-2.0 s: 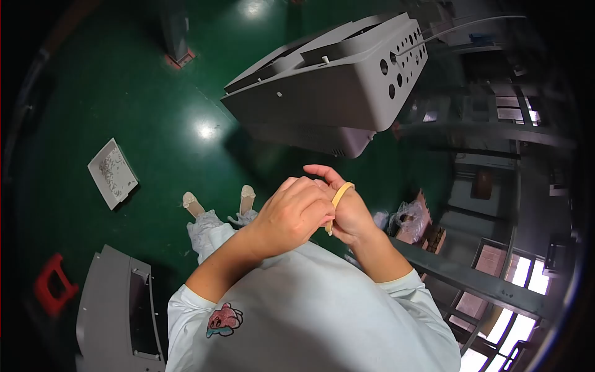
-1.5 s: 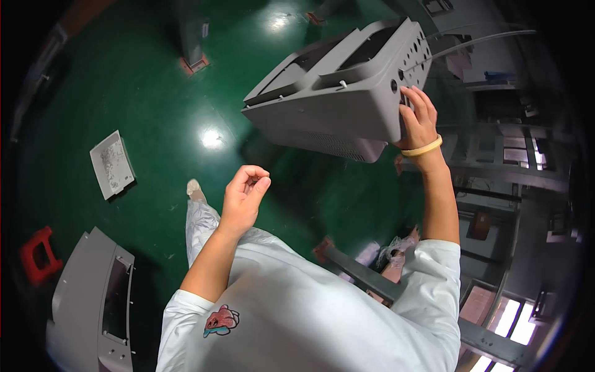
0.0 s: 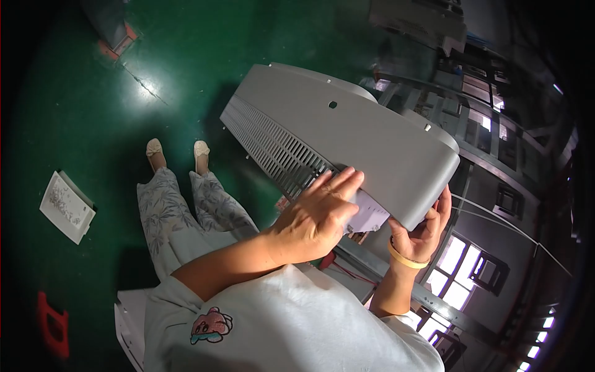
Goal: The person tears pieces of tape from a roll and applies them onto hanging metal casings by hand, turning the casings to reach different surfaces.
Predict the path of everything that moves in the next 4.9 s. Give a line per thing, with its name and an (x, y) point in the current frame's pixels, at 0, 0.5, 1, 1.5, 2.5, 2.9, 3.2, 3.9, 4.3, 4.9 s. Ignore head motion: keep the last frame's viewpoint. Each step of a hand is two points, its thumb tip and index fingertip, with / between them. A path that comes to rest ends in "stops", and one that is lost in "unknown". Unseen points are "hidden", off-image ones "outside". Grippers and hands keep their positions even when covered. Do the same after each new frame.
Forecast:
yellow tape roll: (406, 259) (412, 249) (424, 230) (435, 215) (458, 174) (459, 166) (465, 166) (471, 158) (440, 189) (311, 230)
gray vented metal casing: (339, 141) (350, 143) (360, 135) (371, 122) (415, 106) (412, 89) (415, 95) (430, 103) (436, 113) (436, 113)
small piece of yellow tape: hidden hidden hidden (369, 151) (429, 120) (423, 104) (467, 163) stops
left hand: (347, 220)/(355, 208) (369, 234)/(378, 222) (318, 169)/(317, 162) (360, 151)/(354, 128) (401, 134)/(409, 122) (413, 134)/(420, 110) (408, 148)/(414, 133) (405, 160)/(407, 154) (304, 237)/(292, 234) (314, 273)/(307, 272)
right hand: (388, 214)/(414, 205) (396, 214)/(417, 201) (410, 197)/(430, 187) (420, 182)/(438, 169) (441, 143)/(456, 138) (443, 139)/(457, 133) (450, 137)/(461, 134) (458, 133)/(468, 126) (437, 168)/(450, 159) (296, 230)/(296, 237)

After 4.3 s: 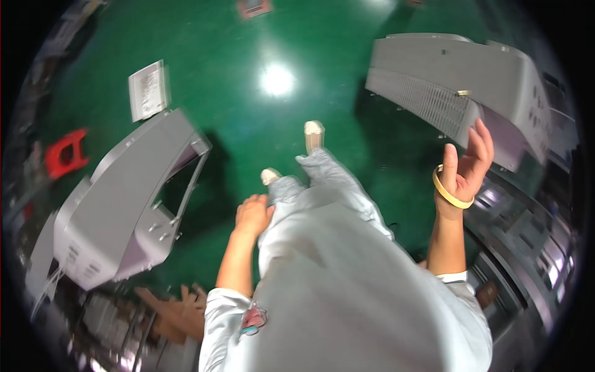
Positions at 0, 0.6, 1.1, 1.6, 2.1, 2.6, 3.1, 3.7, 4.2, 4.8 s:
yellow tape roll: (449, 195) (275, 192) (259, 166) (211, 180) (192, 248) (194, 316) (176, 312) (133, 290) (95, 292) (85, 283)
gray vented metal casing: (128, 200) (128, 200) (128, 200) (128, 200) (128, 200) (128, 200) (128, 200) (136, 165) stops
left hand: (273, 208)/(266, 198) (241, 231)/(237, 225) (263, 188)/(253, 181) (219, 211)/(197, 220) (193, 265)/(175, 276) (196, 321)/(189, 335) (174, 319)/(167, 325) (114, 260)/(96, 260) (84, 274)/(78, 268) (50, 243)/(44, 223)
right hand: (445, 147)/(466, 131) (260, 177)/(256, 186) (237, 162)/(238, 173) (184, 168)/(185, 190) (171, 237)/(189, 253) (179, 300)/(189, 313) (162, 302)/(143, 290) (127, 264)/(92, 264) (85, 255)/(56, 242) (84, 254)/(71, 220)

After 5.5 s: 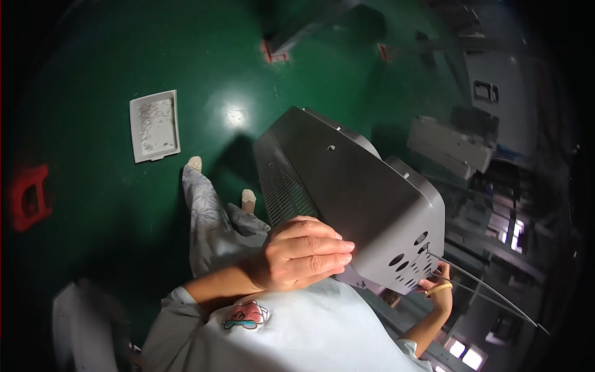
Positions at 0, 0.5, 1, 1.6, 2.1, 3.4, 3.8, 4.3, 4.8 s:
yellow tape roll: (439, 288) (426, 303) (426, 310) (429, 301) (431, 295) (432, 297) (436, 298) (429, 300) (427, 307)
gray vented metal casing: (349, 200) (351, 182) (345, 210) (351, 207) (353, 204) (353, 208) (350, 213) (351, 212) (356, 182)
left hand: (337, 267)/(344, 256) (311, 211)/(317, 184) (352, 176)/(355, 164) (353, 172)/(359, 163) (354, 174)/(358, 168) (365, 172)/(364, 167) (365, 180)/(358, 181) (326, 165)/(331, 163) (341, 207)/(362, 160)
right hand: (417, 281)/(435, 264) (406, 292)/(421, 278) (406, 300)/(421, 286) (408, 291)/(424, 277) (412, 283)/(426, 273) (413, 287)/(427, 275) (416, 289)/(431, 274) (414, 290)/(426, 279) (410, 296)/(423, 283)

